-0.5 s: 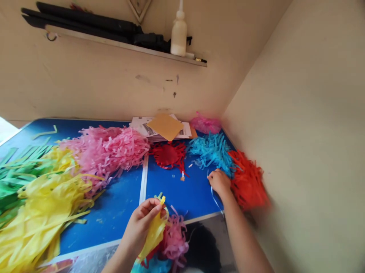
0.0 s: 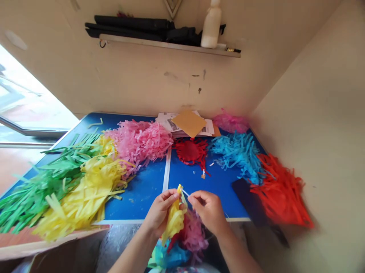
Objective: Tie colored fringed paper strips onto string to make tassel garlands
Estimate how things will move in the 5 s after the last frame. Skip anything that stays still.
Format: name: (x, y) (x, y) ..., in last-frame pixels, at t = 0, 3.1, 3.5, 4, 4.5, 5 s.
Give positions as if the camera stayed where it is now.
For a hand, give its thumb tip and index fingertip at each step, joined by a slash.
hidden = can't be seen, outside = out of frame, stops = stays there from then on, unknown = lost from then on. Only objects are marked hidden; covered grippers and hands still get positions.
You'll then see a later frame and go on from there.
green fringed paper tassel: hidden (111, 136) (171, 161) (182, 176) (164, 175) (185, 177)
white string: (187, 194) (233, 188) stops
left hand: (181, 194)/(178, 194) (109, 142)/(113, 142) (170, 162)/(168, 152) (176, 165)/(183, 157) (162, 186)/(173, 175) (181, 192)/(188, 185)
right hand: (189, 196)/(189, 203) (175, 176)/(185, 151) (177, 158)/(174, 165) (188, 176)/(180, 170) (160, 198)/(159, 187) (194, 193)/(189, 186)

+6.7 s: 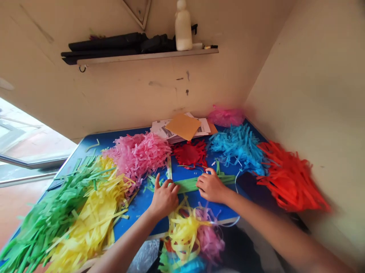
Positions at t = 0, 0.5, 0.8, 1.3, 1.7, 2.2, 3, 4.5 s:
green fringed paper tassel: (188, 184) (186, 181) (185, 180) (184, 179) (184, 180) (185, 181) (184, 179) (164, 178)
left hand: (176, 196)/(181, 191) (176, 185)/(178, 187) (177, 179)/(175, 186) (176, 183)/(180, 183) (176, 183)/(179, 185) (175, 183)/(174, 186) (180, 181)/(182, 183) (179, 187)/(185, 188)
right hand: (200, 188)/(197, 187) (195, 181)/(196, 182) (194, 175)/(197, 177) (191, 180)/(192, 179) (191, 180)/(192, 181) (197, 176)/(198, 178) (187, 179)/(187, 179) (188, 186)/(188, 187)

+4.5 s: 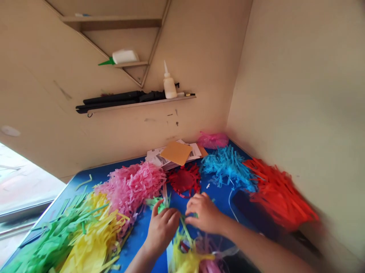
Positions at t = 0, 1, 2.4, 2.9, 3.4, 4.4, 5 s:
green fringed paper tassel: (161, 205) (164, 244) (178, 247) (178, 251) (176, 244) outside outside
white string: (230, 203) (230, 203) (230, 203) (230, 203) (230, 203) (229, 205) outside
left hand: (177, 212)/(182, 213) (142, 228)/(143, 232) (185, 235)/(183, 234) (189, 244)/(188, 243) (186, 239)/(189, 240) (174, 251)/(174, 244) outside
right hand: (185, 211)/(185, 211) (188, 201)/(186, 201) (188, 234)/(186, 229) (188, 241)/(193, 242) (191, 235)/(188, 240) (233, 180)/(232, 183) outside

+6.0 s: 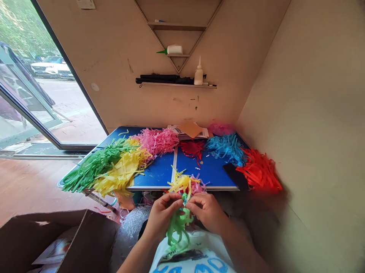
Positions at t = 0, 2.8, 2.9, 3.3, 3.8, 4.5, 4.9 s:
green fringed paper tassel: (180, 224) (195, 195) (195, 192) (192, 189) (190, 185) (200, 190) (180, 159)
yellow paper tassel: (181, 183) (213, 187) (214, 185) (209, 212) (205, 208) (199, 203) (171, 158)
multicolored tassel garland: (193, 193) (198, 206) (199, 204) (182, 216) (181, 208) (182, 200) (164, 169)
white string: (191, 191) (221, 194) (225, 190) (209, 190) (200, 190) (187, 178) (180, 176)
left hand: (184, 200)/(182, 198) (189, 232)/(188, 231) (187, 230)/(185, 232) (149, 192)/(151, 191) (157, 191)/(156, 197) (168, 176)/(168, 181) (178, 186)/(183, 180)
right hand: (187, 203)/(189, 215) (229, 190)/(225, 196) (228, 187)/(226, 192) (212, 196)/(208, 195) (202, 193)/(201, 194) (192, 176)/(197, 181) (179, 176)/(179, 185)

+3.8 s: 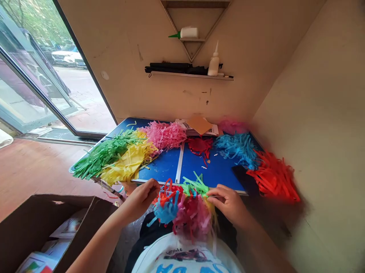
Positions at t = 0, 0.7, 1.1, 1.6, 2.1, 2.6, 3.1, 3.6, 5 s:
green fringed paper tassel: (196, 187) (205, 193) (186, 157) (194, 193) (199, 154) hidden hidden (156, 195) (96, 207)
yellow paper tassel: (210, 212) (203, 206) (175, 155) (182, 157) (190, 160) (159, 227) (153, 229) (152, 211) hidden
multicolored tassel garland: (184, 209) (185, 201) (168, 166) (182, 179) (204, 167) (179, 226) (174, 218) (165, 214) (115, 200)
white string: (206, 196) (193, 180) (186, 176) (197, 194) (183, 213) (187, 186) (179, 187) (173, 199) (200, 218)
left hand: (160, 190)/(158, 196) (173, 175)/(171, 179) (182, 186)/(187, 180) (183, 208)/(184, 197) (178, 220)/(175, 225) (186, 191)/(187, 192) (177, 192)/(178, 192) unknown
right hand: (208, 197)/(206, 197) (198, 177)/(202, 183) (184, 176)/(183, 185) (206, 176)/(209, 182) (197, 171)/(200, 175) (187, 188)/(190, 197) (183, 188)/(185, 195) (171, 200)/(176, 207) (249, 203)/(246, 198)

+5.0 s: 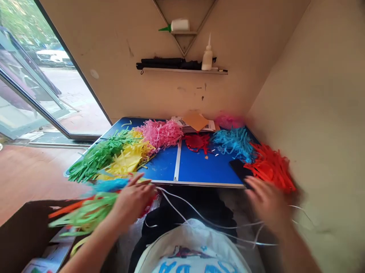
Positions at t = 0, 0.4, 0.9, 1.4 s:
green fringed paper tassel: (91, 213) (139, 201) (203, 181) (186, 176)
yellow paper tassel: hidden (160, 228) (182, 206) (177, 206)
multicolored tassel garland: (111, 205) (167, 211) (191, 202) (181, 195)
white string: (200, 216) (186, 186) (189, 186) (192, 185)
left hand: (148, 196)/(155, 193) (179, 191)/(184, 190) (192, 204)/(191, 180) (186, 195)/(188, 186)
right hand: (247, 198)/(244, 193) (183, 208)/(181, 181) (187, 185)/(186, 185) (189, 185)/(190, 178)

